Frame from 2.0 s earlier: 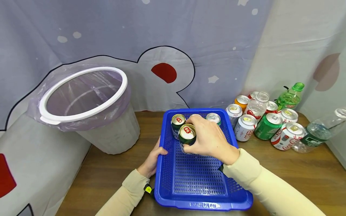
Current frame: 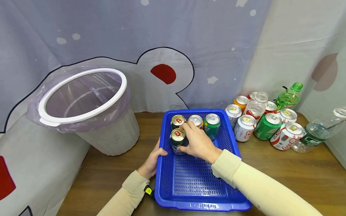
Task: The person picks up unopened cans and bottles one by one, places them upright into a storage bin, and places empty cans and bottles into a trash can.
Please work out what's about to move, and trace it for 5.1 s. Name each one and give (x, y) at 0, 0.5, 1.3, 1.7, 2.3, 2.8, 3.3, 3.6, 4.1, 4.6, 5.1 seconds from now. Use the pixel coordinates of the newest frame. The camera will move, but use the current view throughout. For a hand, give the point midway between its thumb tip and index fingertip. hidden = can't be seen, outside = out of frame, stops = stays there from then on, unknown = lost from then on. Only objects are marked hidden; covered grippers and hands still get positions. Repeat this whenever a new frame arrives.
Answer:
small silver soda can: (244, 128) (244, 128) (244, 128) (244, 128) (244, 128) (244, 128) (244, 126) (244, 126) (244, 126) (247, 126) (255, 120)
right hand: (179, 139) (182, 137) (213, 124) (222, 120) (246, 114) (247, 118) (245, 122) (245, 123) (245, 123) (248, 121) (254, 115)

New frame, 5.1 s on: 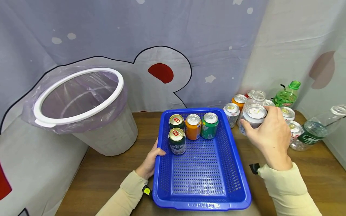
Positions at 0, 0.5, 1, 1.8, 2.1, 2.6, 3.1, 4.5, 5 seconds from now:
small silver soda can: (252, 119) (248, 115) (220, 119) (194, 137) (194, 139) stops
right hand: (252, 114) (247, 110) (219, 115) (194, 132) (194, 136) (194, 137) (194, 137) (210, 128) (244, 126)

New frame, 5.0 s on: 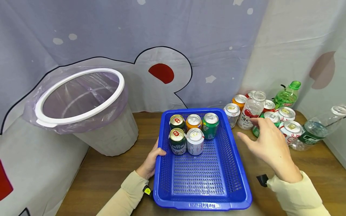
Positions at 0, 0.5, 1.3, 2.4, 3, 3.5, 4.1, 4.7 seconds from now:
white and red Coca-Cola can: (290, 132) (290, 132) (286, 133) (282, 138) (263, 135) (248, 131) (221, 137) (214, 140)
right hand: (244, 126) (282, 128) (289, 133) (285, 136) (268, 131) (251, 127) (222, 133) (215, 137)

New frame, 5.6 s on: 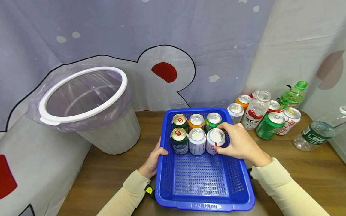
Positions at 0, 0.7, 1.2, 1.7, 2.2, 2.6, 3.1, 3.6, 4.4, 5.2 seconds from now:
green Sprite can: (270, 126) (270, 126) (270, 126) (270, 126) (271, 124) (271, 124) (271, 124) (269, 129) (264, 137) (251, 135)
right hand: (216, 138) (215, 137) (222, 131) (254, 121) (273, 119) (274, 120) (273, 121) (273, 124) (265, 131) (251, 130)

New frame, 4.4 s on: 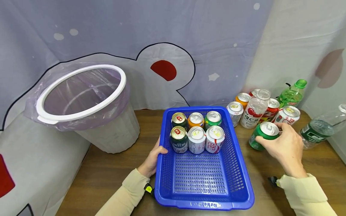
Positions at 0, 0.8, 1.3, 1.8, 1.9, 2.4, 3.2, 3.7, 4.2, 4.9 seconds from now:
green Sprite can: (264, 136) (251, 133) (202, 145) (180, 156) stops
right hand: (264, 130) (250, 128) (201, 142) (179, 154) (178, 156) (178, 155) (179, 153) (179, 153) (185, 154) (231, 123)

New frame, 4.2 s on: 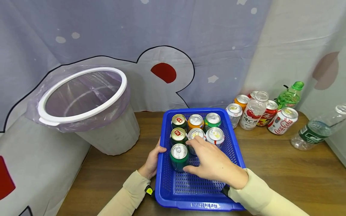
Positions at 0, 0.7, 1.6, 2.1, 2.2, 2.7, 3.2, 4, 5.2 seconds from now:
white and red Coca-Cola can: (283, 121) (283, 121) (283, 121) (284, 117) (284, 117) (284, 117) (280, 120) (258, 125) (205, 155)
right hand: (185, 155) (230, 124) (287, 109) (286, 114) (286, 114) (286, 116) (283, 118) (262, 121) (204, 150)

